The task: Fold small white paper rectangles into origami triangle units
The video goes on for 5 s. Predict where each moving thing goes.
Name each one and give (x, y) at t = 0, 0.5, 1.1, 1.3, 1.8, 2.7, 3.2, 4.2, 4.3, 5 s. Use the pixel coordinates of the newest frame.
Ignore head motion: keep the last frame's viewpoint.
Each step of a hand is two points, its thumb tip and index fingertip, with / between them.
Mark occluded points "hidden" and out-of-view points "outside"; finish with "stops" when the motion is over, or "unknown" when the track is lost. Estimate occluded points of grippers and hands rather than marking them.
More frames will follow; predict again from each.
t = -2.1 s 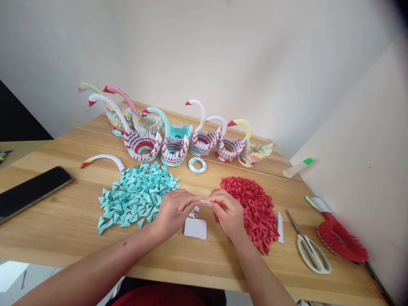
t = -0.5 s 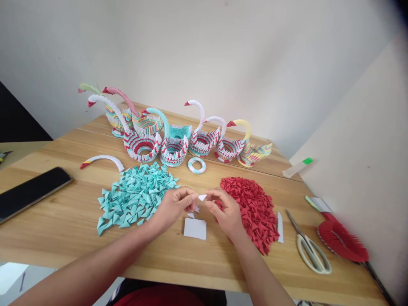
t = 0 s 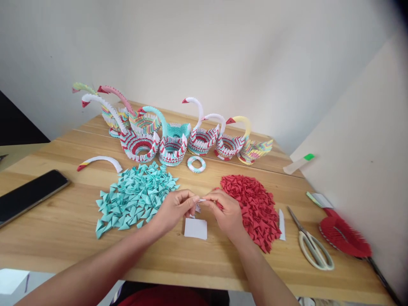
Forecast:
scissors with cream handles: (308, 241) (308, 241) (308, 241) (308, 241) (308, 241) (300, 235) (228, 245) (226, 244) (226, 243) (222, 240)
left hand: (202, 198)/(196, 210) (201, 202)/(200, 204) (201, 201)/(199, 206) (200, 202)/(199, 206) (199, 196)/(203, 195) (193, 192)/(197, 193) (197, 197)/(202, 199) (197, 198)/(204, 200) (197, 199)/(204, 200) (200, 200)/(205, 202)
right hand: (205, 200)/(202, 201) (204, 201)/(201, 201) (204, 202)/(200, 203) (203, 201)/(200, 202) (198, 201)/(194, 197) (304, 242)/(303, 229) (235, 256)/(228, 235) (233, 255)/(226, 237) (233, 254)/(225, 236) (228, 248)/(221, 231)

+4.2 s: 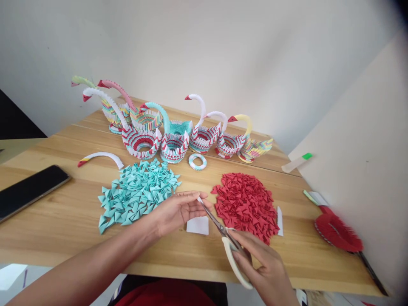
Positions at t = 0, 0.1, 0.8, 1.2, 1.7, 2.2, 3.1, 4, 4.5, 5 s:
small folded white paper triangle: (200, 199) (200, 199) (201, 199) (198, 194) (199, 196) (199, 196) (195, 192) (198, 195) (198, 195) (195, 190)
scissors with cream handles: (229, 239) (229, 238) (225, 235) (227, 237) (225, 235) (226, 235) (220, 240) (225, 238) (226, 237) (231, 232)
left hand: (201, 195)/(207, 197) (201, 195)/(207, 197) (204, 196)/(208, 198) (198, 190)/(203, 191) (199, 191)/(205, 193) (200, 190)/(204, 192) (196, 187)/(199, 188) (199, 190)/(202, 191) (201, 191)/(203, 192) (196, 186)/(199, 188)
right hand: (235, 249)/(228, 232) (235, 249)/(228, 232) (230, 242)/(224, 226) (233, 247)/(225, 232) (230, 245)/(223, 231) (230, 243)/(223, 230) (225, 246)/(217, 232) (228, 244)/(221, 228) (228, 242)/(220, 227) (237, 239)/(230, 223)

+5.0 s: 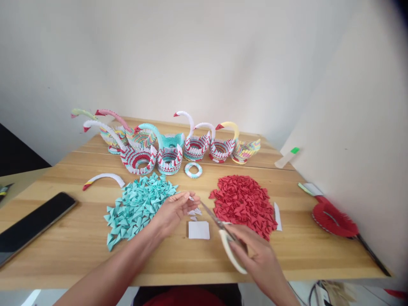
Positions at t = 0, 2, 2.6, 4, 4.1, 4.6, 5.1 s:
scissors with cream handles: (226, 233) (304, 231) stops
left hand: (191, 195)/(194, 196) (188, 193)/(185, 195) (194, 197)/(192, 200) (195, 200)/(194, 205) stops

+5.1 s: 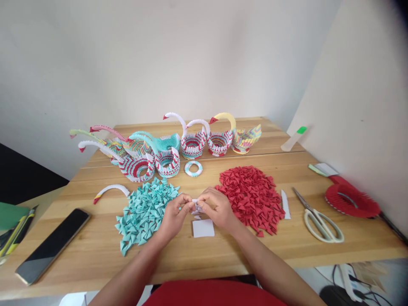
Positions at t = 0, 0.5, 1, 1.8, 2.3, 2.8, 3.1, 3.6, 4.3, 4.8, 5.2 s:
white paper rectangle: (203, 228) (203, 228) (203, 228) (202, 228) (206, 221) (191, 201) (193, 197) stops
left hand: (193, 202)/(192, 208) (189, 201)/(190, 204) (185, 201)/(192, 200) (191, 206)/(192, 205) (194, 203)/(199, 206) (188, 197)/(187, 205) (187, 197)/(189, 207) (192, 202)/(194, 201) (192, 200)/(193, 205) (192, 200)/(192, 207) (194, 202)/(192, 209)
right hand: (200, 202)/(199, 206) (212, 192)/(208, 198) outside (208, 234)/(206, 236) (211, 217)/(208, 220) (206, 196)/(199, 193) (197, 198)/(199, 199) (199, 199)/(196, 191) (200, 200)/(196, 195) stops

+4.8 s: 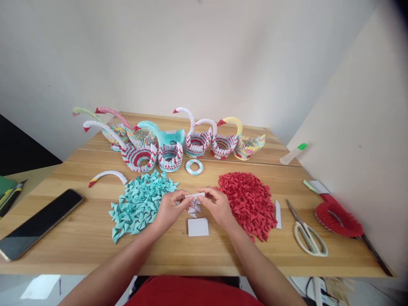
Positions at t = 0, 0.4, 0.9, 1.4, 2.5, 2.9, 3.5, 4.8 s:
right hand: (199, 197)/(196, 192) (199, 197)/(196, 192) (198, 199)/(194, 191) (198, 198)/(196, 188) (204, 194)/(200, 184) (199, 203)/(193, 203) (199, 199)/(200, 199) (200, 198)/(197, 198)

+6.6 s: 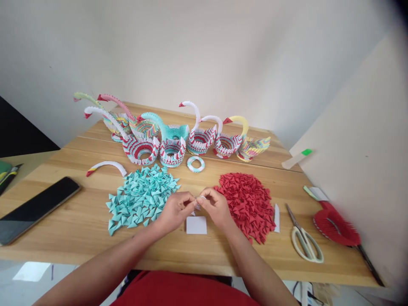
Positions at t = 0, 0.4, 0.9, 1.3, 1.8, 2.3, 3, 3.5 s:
white paper rectangle: (196, 201) (199, 201) (197, 196) (199, 195) (200, 201) (195, 190) stops
left hand: (196, 201)/(193, 210) (198, 202)/(193, 211) (197, 199)/(193, 208) (197, 200)/(195, 205) (200, 200)/(198, 202) (194, 193)/(194, 191) (192, 193)/(190, 204) (193, 194)/(194, 202)
right hand: (198, 198)/(200, 201) (202, 195)/(201, 202) (200, 196)/(199, 197) (199, 197)/(198, 195) (202, 195)/(201, 200) (203, 195)/(198, 192) (201, 197)/(195, 197) (201, 193)/(201, 195)

